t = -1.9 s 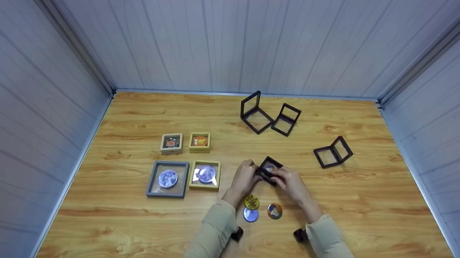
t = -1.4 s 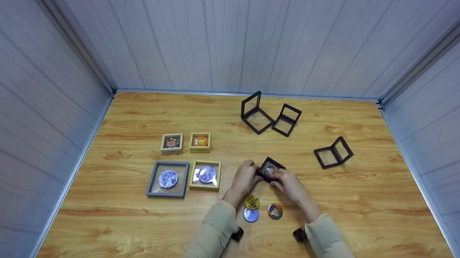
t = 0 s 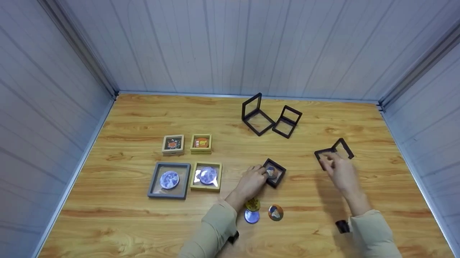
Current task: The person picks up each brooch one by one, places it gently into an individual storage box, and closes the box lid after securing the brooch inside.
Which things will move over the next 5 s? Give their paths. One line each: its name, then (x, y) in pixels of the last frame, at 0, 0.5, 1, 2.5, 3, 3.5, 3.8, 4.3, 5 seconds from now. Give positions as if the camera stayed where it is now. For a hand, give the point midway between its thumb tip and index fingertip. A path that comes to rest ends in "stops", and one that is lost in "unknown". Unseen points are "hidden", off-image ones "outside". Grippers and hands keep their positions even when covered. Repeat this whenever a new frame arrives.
black display box with multicolored brooch: (272, 173) (268, 172) (257, 166) (234, 148) (230, 145) stops
small black hinged display box: (334, 154) (334, 154) (334, 154) (309, 161) (297, 165) (287, 168) (282, 170) stops
left hand: (263, 175) (259, 175) (248, 168) (229, 149) (230, 144) unknown
right hand: (319, 156) (348, 150) (351, 153) (323, 159) (310, 162) (300, 166) (296, 167) (293, 168) (292, 169)

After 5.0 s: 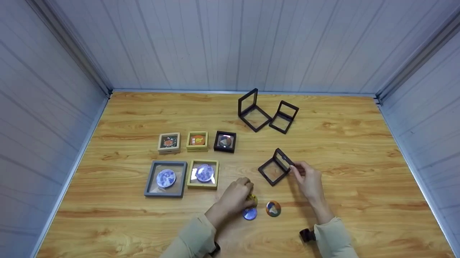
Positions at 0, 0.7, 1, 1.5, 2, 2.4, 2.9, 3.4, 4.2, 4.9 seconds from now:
round yellow brooch: (252, 199) (254, 200) (254, 200) (256, 198) (266, 182) (272, 170) hidden hidden (272, 170) (272, 170)
left hand: (251, 197) (251, 199) (250, 199) (251, 200) (262, 182) (270, 174) (273, 175) (274, 174) (266, 168) (260, 171)

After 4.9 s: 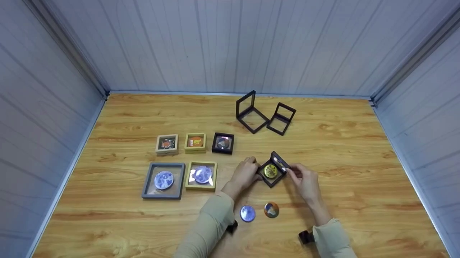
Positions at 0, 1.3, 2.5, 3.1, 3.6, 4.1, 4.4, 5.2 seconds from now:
small black hinged display box: (273, 170) (271, 171) (271, 172) (272, 173) (265, 172) (252, 174) (245, 175) (237, 178)
round yellow brooch: (270, 171) (271, 171) (271, 171) (270, 172) (264, 172) (251, 174) (244, 174) (237, 176)
left hand: (258, 172) (259, 172) (260, 170) (261, 174) (256, 176) (246, 178) (239, 179) (232, 183)
right hand: (285, 168) (270, 183) (275, 172) (292, 138) (298, 117) (294, 110) (291, 110) (291, 113)

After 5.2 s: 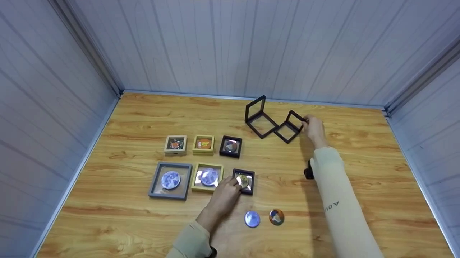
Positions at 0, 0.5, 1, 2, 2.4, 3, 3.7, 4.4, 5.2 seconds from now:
small black hinged display box: (290, 127) (292, 131) (291, 138) (285, 158) (284, 165) (282, 172) stops
round blue brooch: (252, 219) (252, 219) (252, 219) (252, 220) (252, 219) (252, 218) (265, 193) (276, 178) (279, 176)
left hand: (238, 187) (243, 190) (249, 214) (251, 217) (251, 216) (250, 214) (263, 189) (273, 174) (275, 172)
right hand: (301, 120) (302, 124) (303, 131) (297, 152) (296, 159) (295, 166) stops

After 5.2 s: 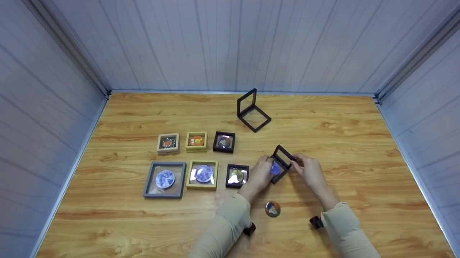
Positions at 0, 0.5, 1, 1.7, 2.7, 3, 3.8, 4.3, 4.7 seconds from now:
small black hinged display box: (277, 165) (277, 165) (277, 165) (274, 168) (273, 167) (273, 168) (275, 168) (271, 166) (268, 163)
left hand: (270, 165) (269, 166) (264, 169) (260, 169) (261, 169) (261, 169) (267, 171) (264, 169) (261, 166)
right hand: (289, 158) (289, 159) (289, 158) (282, 167) (273, 179) (273, 179) (282, 157) (277, 132) (273, 119)

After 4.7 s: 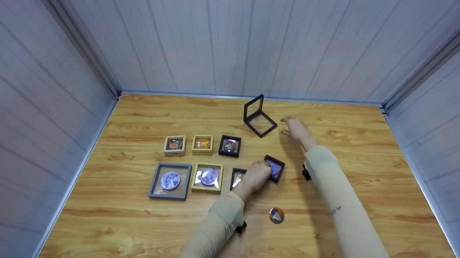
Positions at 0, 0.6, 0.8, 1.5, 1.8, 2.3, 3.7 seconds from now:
small black hinged display box: (272, 168) (266, 163) (264, 160) (257, 153) stops
large black hinged display box: (259, 117) (258, 117) (259, 117) (274, 123) (281, 128) (286, 133) (287, 133)
round blue brooch: (273, 168) (266, 163) (264, 160) (258, 153) (258, 151) stops
left hand: (266, 171) (260, 165) (258, 163) (252, 156) (252, 154) (258, 153) (277, 214)
right hand: (279, 125) (272, 129) (275, 130) (289, 138) (296, 143) (300, 146) (293, 115)

